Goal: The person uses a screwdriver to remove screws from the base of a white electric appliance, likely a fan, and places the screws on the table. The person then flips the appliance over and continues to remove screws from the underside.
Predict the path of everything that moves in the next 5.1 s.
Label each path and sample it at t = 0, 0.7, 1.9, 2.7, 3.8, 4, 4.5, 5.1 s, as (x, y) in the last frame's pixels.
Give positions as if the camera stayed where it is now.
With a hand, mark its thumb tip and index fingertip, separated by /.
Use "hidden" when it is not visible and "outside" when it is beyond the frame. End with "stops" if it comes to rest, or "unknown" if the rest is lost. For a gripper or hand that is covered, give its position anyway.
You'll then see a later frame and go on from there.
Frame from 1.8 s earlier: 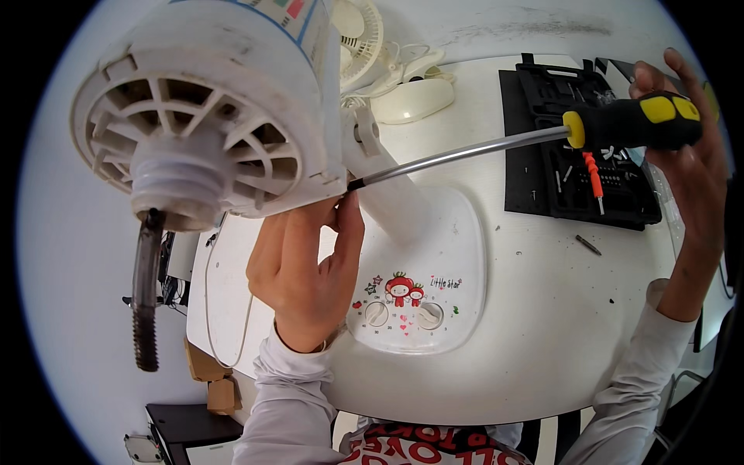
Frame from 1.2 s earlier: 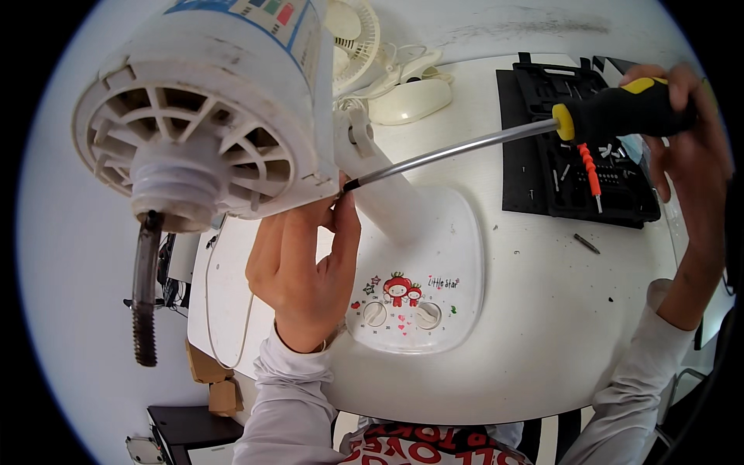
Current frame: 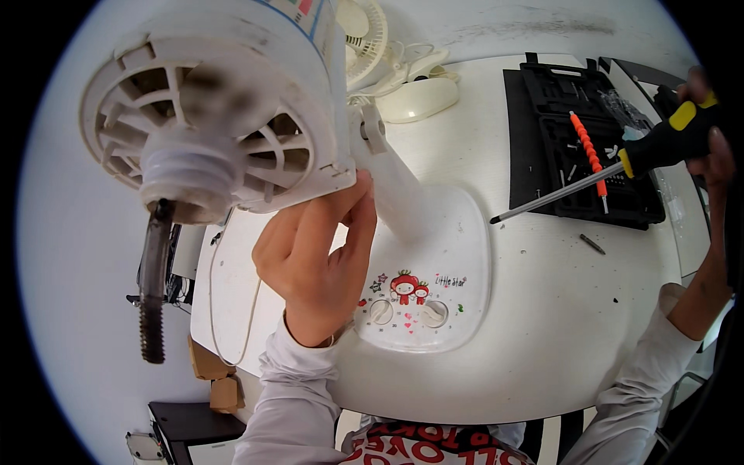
black and yellow screwdriver: hidden (617, 200) hidden (499, 262) (477, 211) (490, 203) (500, 170) (530, 227)
white fan body with black-bottomed base: (405, 221) (405, 221) (405, 221) (406, 222) (360, 214) (379, 211) (400, 173) (399, 185)
left hand: (359, 190)/(357, 179) (301, 234)/(300, 227) (311, 235)/(308, 220) (385, 340)/(379, 261) (383, 370)/(350, 323) (406, 370)/(378, 312) (472, 331)/(446, 262) (513, 281)/(477, 203)

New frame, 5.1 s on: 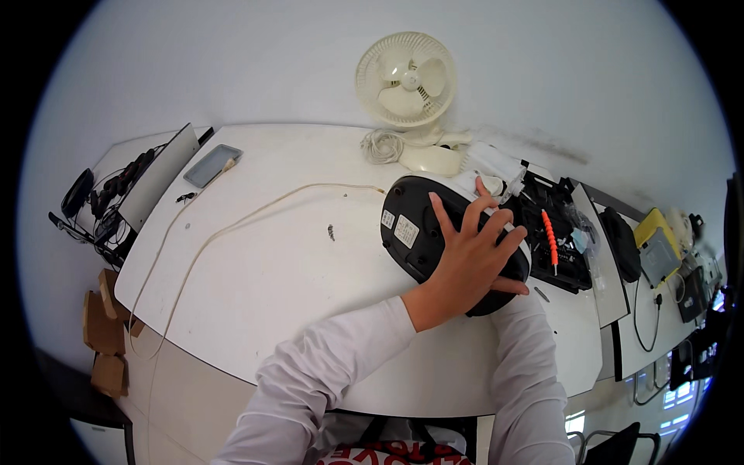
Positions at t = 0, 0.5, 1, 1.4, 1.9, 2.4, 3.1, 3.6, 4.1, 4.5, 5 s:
black and yellow screwdriver: (515, 270) (525, 306) (534, 341) (538, 334) (556, 349) (570, 350) (549, 317) (554, 323) (556, 390) (566, 372) (507, 354)
white fan body with black-bottomed base: (444, 215) (459, 222) (452, 233) (465, 236) (493, 251) (503, 259) (463, 240) (465, 247) (467, 261) stops
left hand: (521, 291)/(521, 236) (516, 286)/(520, 222) (386, 210)/(370, 198) (408, 229)/(403, 220) (439, 262)/(430, 228) (447, 287)/(436, 244) (409, 276)/(388, 232) (412, 283)/(390, 238) (414, 298)/(390, 247) (355, 327)/(341, 293) (314, 343)/(306, 345)
right hand: (491, 188)/(469, 195) (494, 190)/(470, 190) (515, 273)/(514, 251) (532, 263)/(541, 233) (550, 286)/(561, 254) (557, 300)/(570, 259) (526, 270)/(536, 225) (527, 276)/(539, 234) (592, 370)/(608, 309) (613, 388)/(623, 360) (554, 368)/(553, 350)

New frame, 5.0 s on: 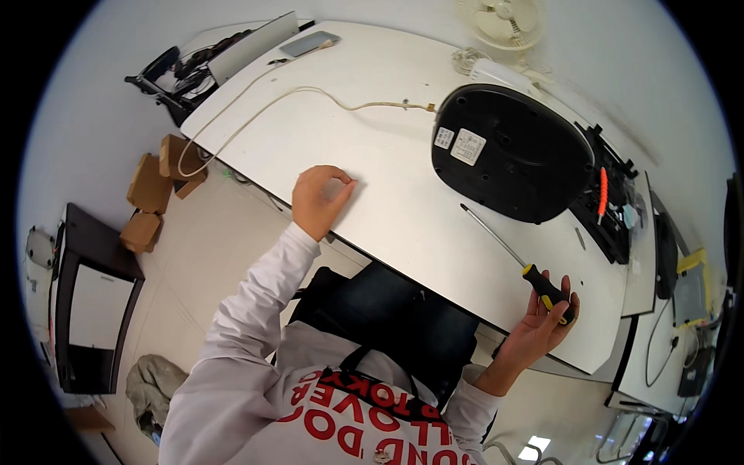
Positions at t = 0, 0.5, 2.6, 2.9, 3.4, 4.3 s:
left hand: (351, 187)/(343, 185) (348, 193)/(341, 195) (384, 214)/(379, 208) stops
right hand: (569, 303)/(572, 290) (561, 289)/(568, 278) (493, 303)/(516, 302) (497, 301)/(518, 304) (503, 303)/(521, 297) (505, 303)/(525, 297)

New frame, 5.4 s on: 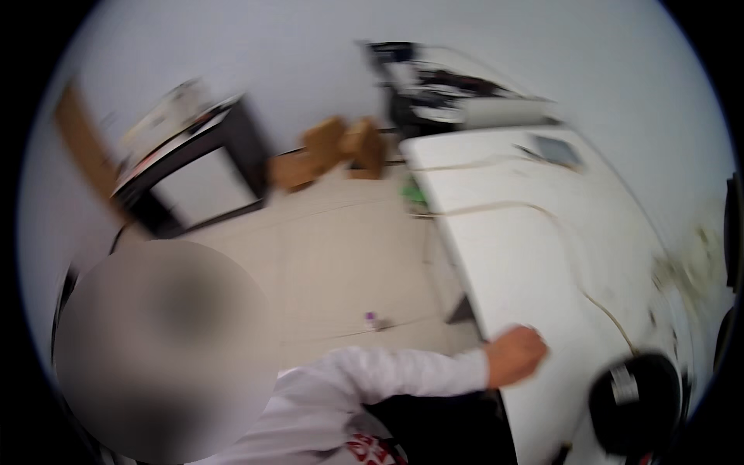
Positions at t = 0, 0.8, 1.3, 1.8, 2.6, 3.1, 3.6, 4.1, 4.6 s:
left hand: (532, 360)/(535, 358) (528, 333)/(523, 320) (528, 333)/(525, 321) (529, 332)/(525, 321) (528, 328)/(524, 317) (528, 329)/(523, 318) (536, 334)/(527, 324) (539, 331)/(528, 322) (536, 328)/(525, 318)
right hand: outside (545, 432)/(558, 435) (547, 432)/(561, 435) (546, 433)/(561, 434) (545, 433)/(560, 435) (543, 433)/(560, 434) stops

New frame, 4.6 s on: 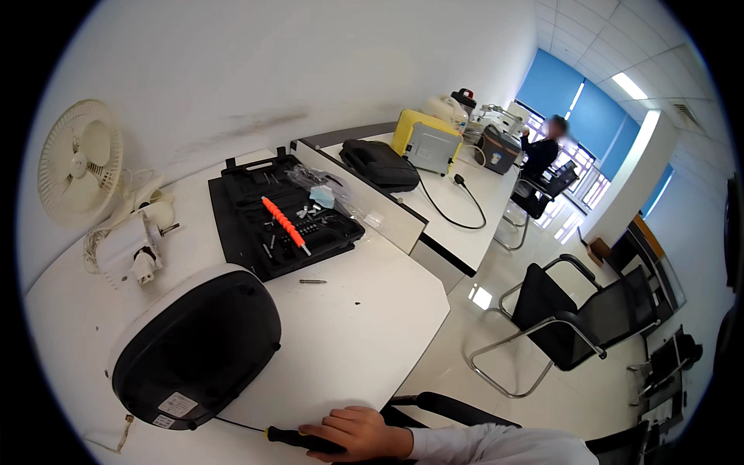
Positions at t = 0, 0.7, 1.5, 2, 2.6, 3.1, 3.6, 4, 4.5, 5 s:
black and yellow screwdriver: (269, 434) (275, 443) (278, 451) (270, 448) (279, 461) outside (310, 441) (286, 449) outside outside
right hand: (313, 449)/(307, 426) (320, 452)/(311, 434) (325, 458)/(312, 440) (320, 453)/(308, 432) outside/(312, 444) outside/(376, 451) outside/(392, 446) outside outside outside

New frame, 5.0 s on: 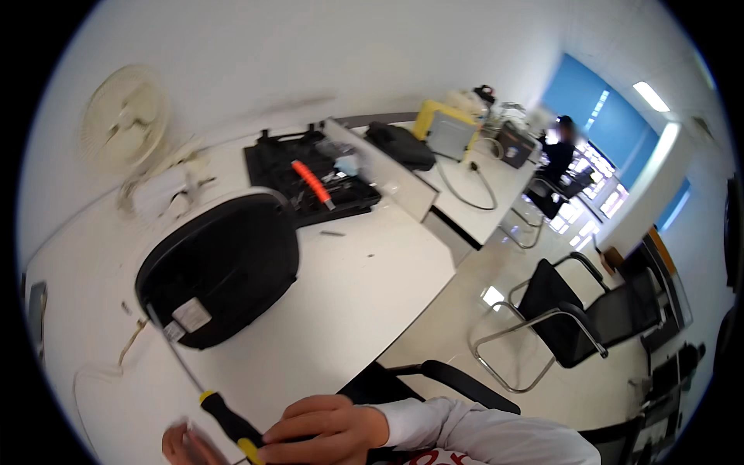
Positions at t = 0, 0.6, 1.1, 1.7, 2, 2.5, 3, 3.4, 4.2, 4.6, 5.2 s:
black and yellow screwdriver: (207, 398) (238, 380) (238, 372) (223, 382) (221, 383) (215, 382) (220, 379) (238, 371) (237, 380) (246, 370) (217, 379)
left hand: (186, 432)/(179, 425) (166, 327)/(142, 270) (166, 293)/(151, 268) (170, 291)/(155, 272) (169, 290)/(154, 268) (167, 292)/(151, 270) (165, 291)/(151, 272) (168, 296)/(152, 275) (173, 299)/(151, 278) stops
right hand: outside (278, 447)/outside (288, 447)/outside outside outside outside outside outside outside outside outside

